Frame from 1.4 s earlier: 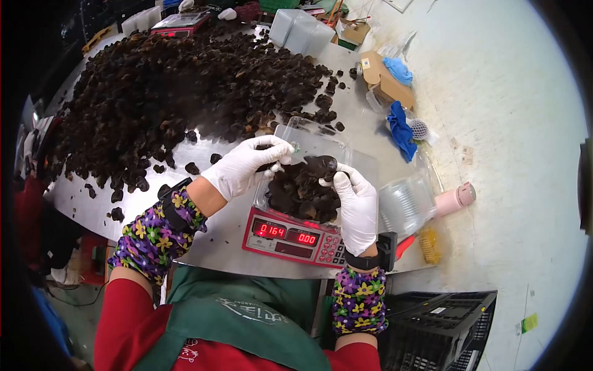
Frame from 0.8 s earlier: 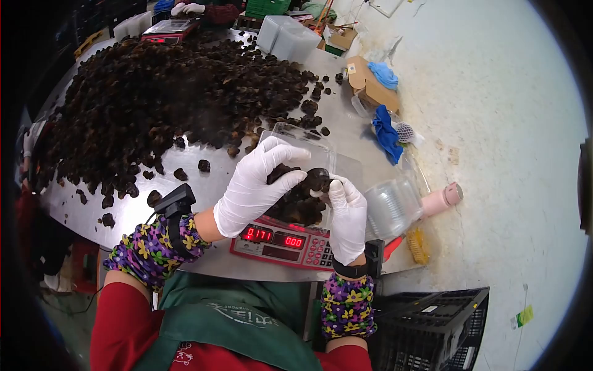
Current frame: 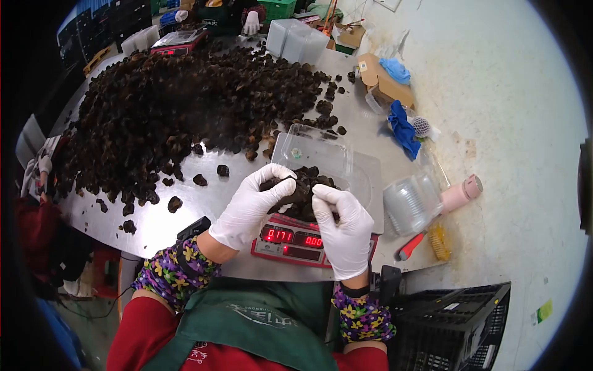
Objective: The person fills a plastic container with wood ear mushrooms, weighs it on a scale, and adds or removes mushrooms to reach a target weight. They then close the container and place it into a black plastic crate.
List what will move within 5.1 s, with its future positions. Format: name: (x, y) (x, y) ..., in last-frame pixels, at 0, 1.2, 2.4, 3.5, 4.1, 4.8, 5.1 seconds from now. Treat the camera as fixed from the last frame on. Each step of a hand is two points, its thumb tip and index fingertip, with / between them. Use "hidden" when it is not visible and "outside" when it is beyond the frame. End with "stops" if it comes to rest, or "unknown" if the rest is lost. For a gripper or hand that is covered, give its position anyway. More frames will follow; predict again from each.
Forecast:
clear plastic clamshell container: (310, 181) (310, 181) (307, 188) (307, 193) (307, 193) (309, 193) (320, 203)
small handful of wood ear mushrooms: (292, 190) (297, 205) (245, 229) (254, 231) (252, 228) (254, 229) (271, 253)
left hand: (292, 181)/(290, 181) (306, 202)/(303, 198) (256, 211)/(260, 206) (270, 210)/(269, 218) (268, 210)/(269, 217) (269, 214)/(270, 221) (283, 227)/(285, 238)
right hand: (316, 199)/(323, 183) (314, 210)/(320, 206) (380, 147)/(354, 149) (345, 222)/(345, 222) (346, 222)/(346, 221) (347, 224)/(346, 221) (351, 235)/(356, 219)

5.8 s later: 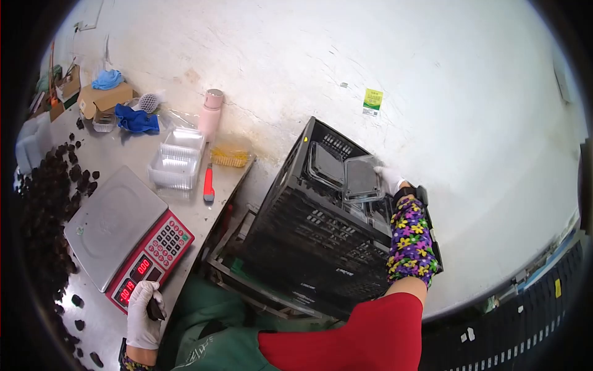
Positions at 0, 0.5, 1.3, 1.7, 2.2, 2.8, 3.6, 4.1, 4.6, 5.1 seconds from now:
small handful of wood ear mushrooms: (156, 309) (150, 309) (116, 368) hidden hidden hidden (100, 253) stops
small heap of wood ear mushrooms: hidden hidden hidden hidden hidden hidden (69, 317) (99, 340) stops
left hand: (145, 281)/(152, 286) (136, 285)/(146, 286) (95, 360)/(98, 357) (80, 319)/(77, 320) (77, 295)/(75, 299) (102, 249)/(90, 238) (73, 313)/(59, 306) (117, 347)/(90, 334) unknown
right hand: (373, 168)/(376, 163) (376, 133)/(364, 125) (184, 171)/(188, 166) (181, 144)/(188, 139) (119, 256)/(114, 252) (128, 265)/(120, 257) (138, 356)/(130, 357) (141, 352)/(131, 353) stops

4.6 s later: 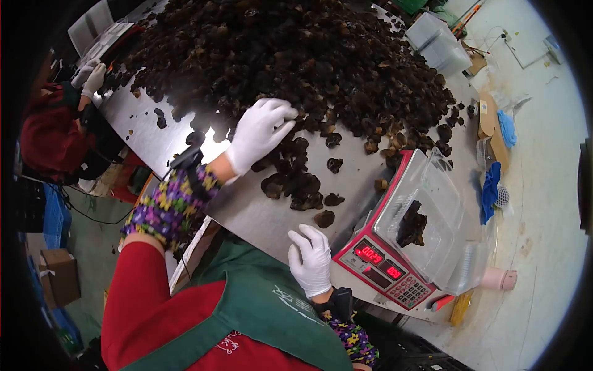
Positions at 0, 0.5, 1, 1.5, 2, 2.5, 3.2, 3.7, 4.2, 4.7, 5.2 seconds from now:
brownish wood ear mushroom piece: hidden hidden (315, 56) (304, 112) (282, 136) hidden hidden hidden hidden hidden hidden
left hand: (290, 125)/(293, 114) (325, 110)/(321, 107) (314, 81)/(320, 79) (305, 107)/(306, 110) (277, 129)/(282, 133) (156, 197)/(155, 189) (275, 194)/(278, 187) (310, 133)/(306, 127) (297, 128)/(299, 118) (315, 137)/(310, 140) (319, 127)/(315, 123)
right hand: (293, 247)/(293, 232) (295, 245)/(295, 233) (296, 246)/(295, 233) (295, 246)/(294, 234) (295, 246)/(294, 234) (294, 247)/(293, 236) (294, 249)/(293, 235) (295, 234)/(295, 213) stops

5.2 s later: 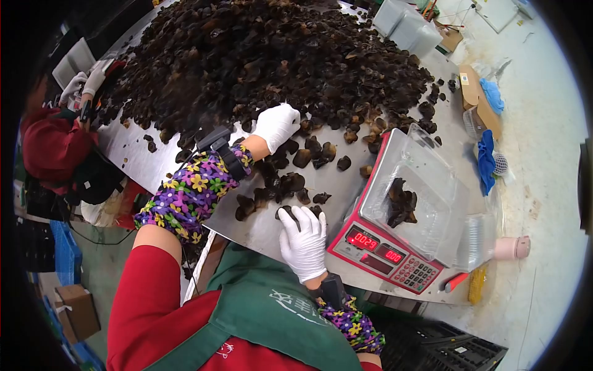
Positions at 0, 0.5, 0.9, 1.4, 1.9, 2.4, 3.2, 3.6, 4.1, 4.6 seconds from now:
small wood ear mushroom piece: (301, 126) (197, 179) (181, 179) hidden hidden hidden hidden hidden hidden hidden
left hand: (295, 127)/(291, 123) (195, 170)/(193, 178) (179, 190)/(177, 179) (302, 123)/(301, 122) (320, 158)/(333, 140) (278, 165)/(285, 151) (309, 180)/(305, 176) (181, 174)/(176, 175) (174, 212)/(171, 202) (273, 205)/(282, 196)
right hand: (285, 231)/(282, 211) (284, 232)/(282, 210) (285, 232)/(282, 211) (285, 232)/(283, 210) (284, 233)/(283, 210) (282, 240)/(276, 223) (284, 238)/(279, 222) (283, 239)/(279, 222) (287, 235)/(281, 220) (292, 232)/(295, 205)

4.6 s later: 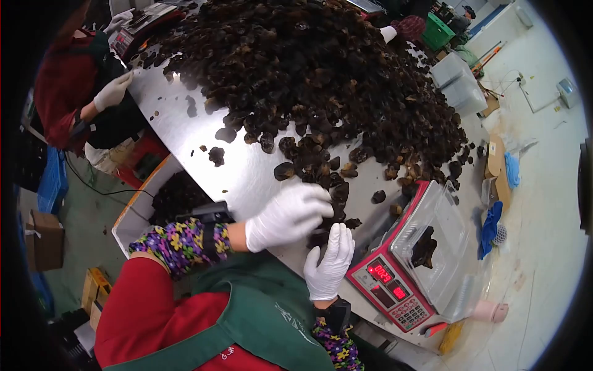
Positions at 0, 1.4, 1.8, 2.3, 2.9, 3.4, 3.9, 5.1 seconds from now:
small wood ear mushroom piece: hidden (302, 139) (276, 150) hidden hidden hidden hidden hidden
dark wood ear mushroom piece: (284, 172) (284, 172) (284, 172) (284, 172) (273, 188) (276, 205) hidden hidden
left hand: (315, 218)/(329, 212) (300, 144)/(296, 139) (269, 149)/(263, 151) (224, 179)/(222, 167) (271, 190)/(275, 185) (276, 205)/(282, 197) (312, 216)/(319, 199) (328, 206)/(338, 193)
right hand: (318, 248)/(334, 225) (316, 249)/(324, 226) (314, 248)/(322, 226) (315, 249)/(320, 226) (315, 249)/(321, 227) (315, 248)/(324, 226) (314, 247)/(322, 231) (318, 248)/(328, 226)

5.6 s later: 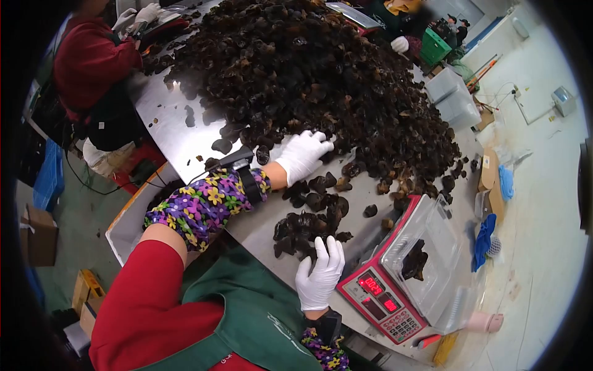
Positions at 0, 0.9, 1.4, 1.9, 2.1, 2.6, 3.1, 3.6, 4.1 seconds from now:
brownish wood ear mushroom piece: hidden (302, 167) (279, 171) (255, 187) (258, 190) hidden hidden hidden hidden
left hand: (318, 161)/(332, 149) (311, 169)/(310, 162) (277, 165)/(287, 165) (266, 195)/(265, 184) (262, 198)/(262, 186) (184, 186)/(177, 171) (279, 198)/(286, 186) (326, 220)/(337, 196) (332, 172)/(345, 157)

